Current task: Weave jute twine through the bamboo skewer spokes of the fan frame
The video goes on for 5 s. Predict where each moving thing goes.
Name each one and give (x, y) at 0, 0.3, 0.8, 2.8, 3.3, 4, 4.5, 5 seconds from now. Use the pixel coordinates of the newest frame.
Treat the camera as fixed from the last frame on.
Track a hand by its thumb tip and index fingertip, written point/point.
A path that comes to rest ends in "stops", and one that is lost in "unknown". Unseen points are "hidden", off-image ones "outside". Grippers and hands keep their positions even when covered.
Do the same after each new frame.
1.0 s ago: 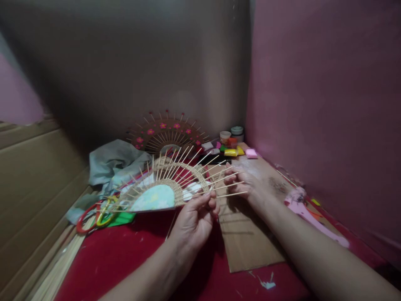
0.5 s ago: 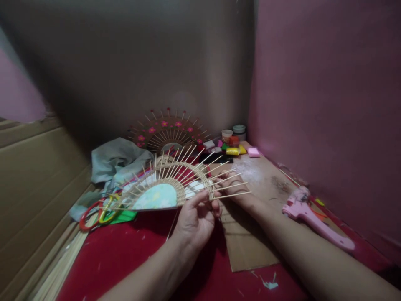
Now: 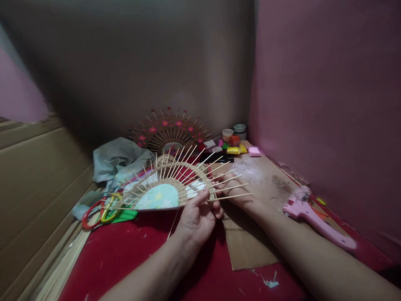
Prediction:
bamboo skewer fan frame: (172, 182) (171, 182) (171, 183) hidden (174, 191) (177, 201) (182, 207) (184, 212)
jute twine strand: (219, 176) (220, 175) (224, 169) hidden hidden (209, 178) (216, 170) (218, 168)
left hand: (211, 191)/(210, 191) (212, 191)/(208, 190) (212, 192)/(208, 191) (243, 235)/(250, 252) (195, 181)/(196, 172) (198, 193)/(209, 182) (203, 202)/(216, 194) (206, 208)/(220, 200)

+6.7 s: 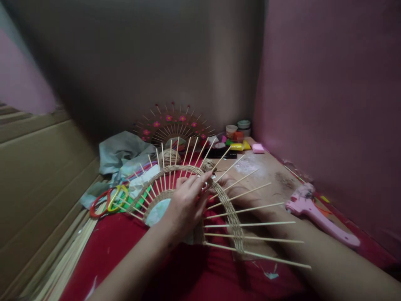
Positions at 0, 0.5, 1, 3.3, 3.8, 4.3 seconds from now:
bamboo skewer fan frame: (188, 199) (189, 202) (191, 205) (192, 205) (186, 177) (191, 161)
left hand: (208, 190)/(215, 174) (210, 193)/(217, 175) (215, 200)/(225, 183) (215, 199)/(219, 176) (207, 166)/(207, 148) (201, 152)/(203, 139)

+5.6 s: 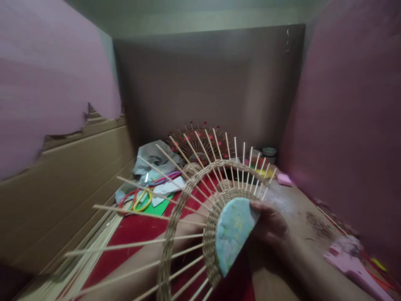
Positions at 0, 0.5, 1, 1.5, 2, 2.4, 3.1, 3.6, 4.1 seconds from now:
bamboo skewer fan frame: (210, 209) (222, 199) (215, 205) (208, 211) (219, 214) (220, 214) (220, 215) (220, 214) (218, 209)
jute twine strand: hidden hidden (200, 170) (202, 184) (187, 184) (179, 180) (177, 178) (179, 182) hidden
right hand: (251, 206)/(243, 204) (261, 199)/(254, 199) (254, 202)/(247, 200) (248, 210)/(244, 211) (248, 201)/(247, 200) (248, 201)/(246, 197) (247, 200)/(246, 198) stops

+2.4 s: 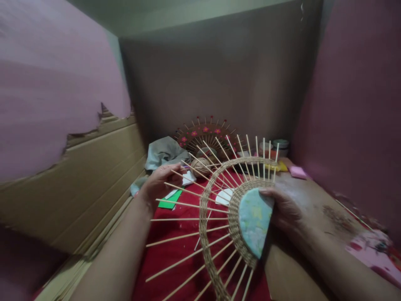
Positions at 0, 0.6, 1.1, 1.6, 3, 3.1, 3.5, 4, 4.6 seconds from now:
bamboo skewer fan frame: (229, 206) (230, 207) (230, 206) (227, 201) (229, 202) (229, 203) (229, 203) (226, 200) (225, 197)
jute twine strand: (188, 173) (186, 171) (188, 175) hidden (186, 180) (185, 180) (186, 175) (184, 173) (196, 189)

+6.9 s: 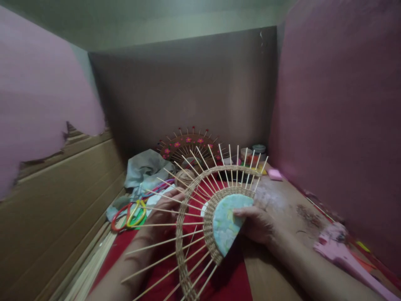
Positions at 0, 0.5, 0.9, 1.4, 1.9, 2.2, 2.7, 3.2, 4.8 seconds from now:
bamboo skewer fan frame: (206, 207) (204, 208) (205, 207) (206, 211) (201, 212) (199, 214) (198, 212) (203, 211) (207, 215)
right hand: (234, 214)/(228, 209) (235, 215)/(227, 209) (235, 215)/(228, 208) (236, 214)/(230, 209) (233, 219)/(226, 215) (232, 222)/(223, 219) (234, 223)/(222, 222) (227, 219)/(221, 215) (230, 168)/(225, 164)

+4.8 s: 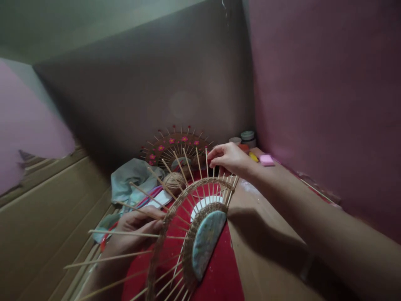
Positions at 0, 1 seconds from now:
right hand: (211, 166)/(206, 163) (214, 177)/(211, 181)

